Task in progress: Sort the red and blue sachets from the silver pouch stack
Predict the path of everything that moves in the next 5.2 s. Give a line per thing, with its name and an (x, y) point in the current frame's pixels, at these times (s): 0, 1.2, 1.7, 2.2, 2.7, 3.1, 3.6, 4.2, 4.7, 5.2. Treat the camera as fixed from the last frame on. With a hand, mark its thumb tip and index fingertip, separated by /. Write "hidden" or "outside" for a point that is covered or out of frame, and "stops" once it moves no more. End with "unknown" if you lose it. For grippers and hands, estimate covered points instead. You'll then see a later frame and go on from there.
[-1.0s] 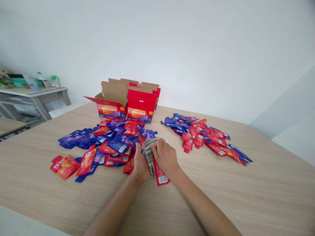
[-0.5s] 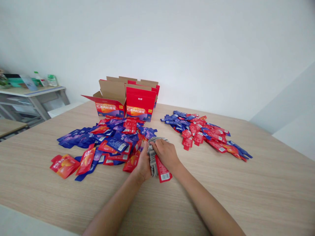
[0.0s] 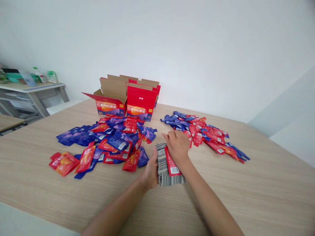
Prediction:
stack of silver pouches: (165, 169) (146, 151) (148, 153) (146, 146) (147, 145) (144, 144) (143, 144) (148, 153) (146, 150) (156, 158)
red sachet: (172, 163) hidden (154, 154) (150, 156) (154, 159) (151, 154) (142, 148) (150, 148) (149, 152) (161, 134)
left hand: (158, 147)/(173, 148) (137, 140)/(152, 136) (140, 139)/(155, 137) (134, 139)/(152, 135) (131, 140)/(149, 136) (131, 138)/(147, 135) (130, 137)/(146, 134) (137, 140)/(155, 136) (137, 139)/(152, 136) (144, 141)/(161, 139)
right hand: (163, 134)/(169, 138) (139, 171)/(144, 142) (146, 176)/(144, 140) (144, 172)/(146, 138) (145, 170)/(145, 145) (154, 148)/(147, 144) (148, 150)/(143, 145) (152, 147)/(148, 137) (149, 152)/(146, 140) (159, 139)/(159, 129)

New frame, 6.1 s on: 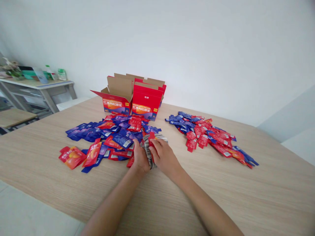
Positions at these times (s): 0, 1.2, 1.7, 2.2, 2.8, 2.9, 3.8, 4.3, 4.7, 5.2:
stack of silver pouches: (150, 149) (151, 145) (148, 143) (162, 153) (157, 156) (156, 154) (154, 153) (151, 149) (153, 152) (155, 154)
red sachet: (152, 143) (141, 132) (91, 145) stops
red sachet: (191, 145) hidden hidden (179, 146) (159, 147) (157, 147) (158, 144) (157, 145) (159, 142) (158, 137)
left hand: (139, 139)/(156, 137) (142, 134)/(151, 134) (132, 131)/(148, 130) (150, 139)/(162, 140) (145, 138)/(160, 137) (143, 137)/(159, 136) (141, 138)/(161, 136) (135, 137)/(157, 134) (139, 137)/(160, 135) (140, 138)/(163, 136)
right hand: (151, 148)/(149, 141) (173, 137)/(171, 132) unknown

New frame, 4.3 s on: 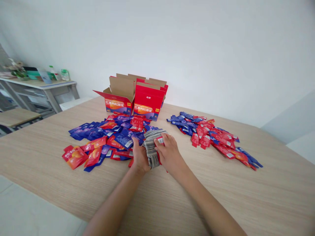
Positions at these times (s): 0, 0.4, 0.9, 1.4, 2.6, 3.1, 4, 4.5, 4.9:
stack of silver pouches: (153, 149) (155, 152) (157, 154) (153, 150) (158, 142) (161, 143) (157, 158) (151, 147) (157, 154)
red sachet: (159, 145) (161, 142) (161, 137) (155, 139) (156, 144) (155, 145) (155, 148) (152, 145) (156, 141)
left hand: (137, 137)/(159, 134) (141, 137)/(162, 135) (142, 138)/(165, 136) (136, 138)/(159, 135) (140, 137)/(159, 135) (140, 140)/(160, 141) (145, 139)/(162, 136) (135, 136)/(156, 131) (141, 138)/(161, 134)
right hand: (158, 148)/(153, 141) (160, 143)/(156, 136) (158, 143)/(160, 134) (158, 151)/(154, 140) (153, 150)/(156, 141) (156, 154)/(148, 142) (158, 145)/(155, 136) (153, 151)/(153, 137) (156, 148)/(155, 134)

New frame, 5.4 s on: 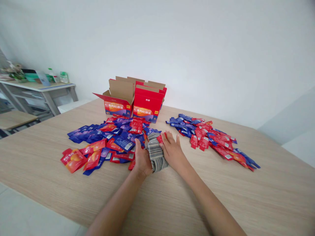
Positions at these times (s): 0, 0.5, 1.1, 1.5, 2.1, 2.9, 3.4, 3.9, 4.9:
stack of silver pouches: (157, 153) (156, 155) (154, 147) (165, 167) (155, 149) (164, 165) (157, 146) (165, 167) (164, 166)
red sachet: (161, 139) (159, 143) (163, 159) (169, 148) (157, 151) (169, 152) (158, 163) (166, 152) (164, 148)
left hand: (140, 138)/(162, 136) (139, 139)/(162, 136) (136, 138)/(160, 136) (150, 143)/(170, 142) (139, 141)/(161, 138) (150, 144)/(170, 143) (142, 141)/(163, 140) (149, 143)/(169, 142) (146, 140)/(164, 140)
right hand: (161, 144)/(160, 134) (157, 147)/(153, 141) (157, 146)/(157, 144) (166, 139)/(168, 134) (151, 152)/(153, 141) (166, 140)/(165, 134) (152, 156)/(154, 146) (160, 143)/(169, 136) (154, 155)/(163, 139)

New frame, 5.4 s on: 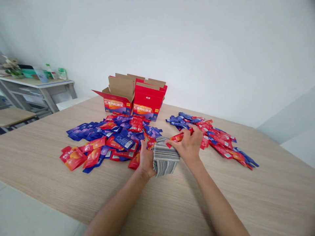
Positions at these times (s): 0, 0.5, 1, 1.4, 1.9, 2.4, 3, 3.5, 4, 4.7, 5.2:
stack of silver pouches: (165, 158) (153, 149) (154, 145) (155, 144) (159, 147) (170, 169) (141, 139) (161, 151) (161, 150) (160, 151) (162, 161)
red sachet: (178, 138) (160, 147) (158, 157) (158, 161) (165, 170) (164, 146) (121, 135) stops
red sachet: (194, 140) (194, 140) (194, 140) (194, 140) (194, 140) (194, 140) (193, 140) (178, 145) (174, 155) (179, 139) (163, 148)
red sachet: (205, 142) (205, 142) (205, 142) (205, 142) (205, 142) (205, 142) (204, 141) (190, 150) (182, 160) (188, 160) (188, 160)
left hand: (145, 140)/(167, 140) (136, 138)/(156, 135) (138, 137)/(157, 135) (139, 136)/(158, 135) (140, 138)/(160, 138) (165, 148)/(171, 149) (125, 133)/(141, 129) (148, 138)/(161, 136) (149, 138)/(159, 136) (149, 139)/(160, 138) (157, 144)/(165, 144)
right hand: (168, 139)/(179, 131) (164, 152)/(156, 142) (160, 170)/(151, 149) (159, 173)/(152, 152) (165, 179)/(162, 171) (177, 131)/(176, 130) (190, 144)/(194, 142) (170, 153)/(171, 151) (172, 151)/(167, 144) (179, 130)/(177, 130) (163, 140)/(160, 138)

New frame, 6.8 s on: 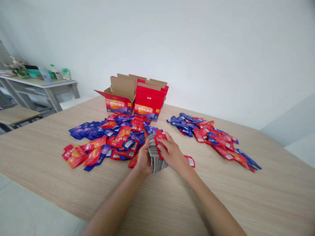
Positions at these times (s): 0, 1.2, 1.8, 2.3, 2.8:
stack of silver pouches: (157, 156) (156, 149) (154, 143) (153, 150) (164, 165)
red sachet: (160, 143) (156, 151) (152, 149) (158, 146) (167, 133)
left hand: (152, 140)/(162, 139) (149, 139)/(161, 138) (143, 136)/(155, 134) (143, 137)/(157, 136) (158, 143)/(171, 145)
right hand: (159, 146)/(156, 140) (160, 167)/(151, 142) (163, 166)/(147, 150) (157, 151)/(153, 142) (164, 139)/(164, 132)

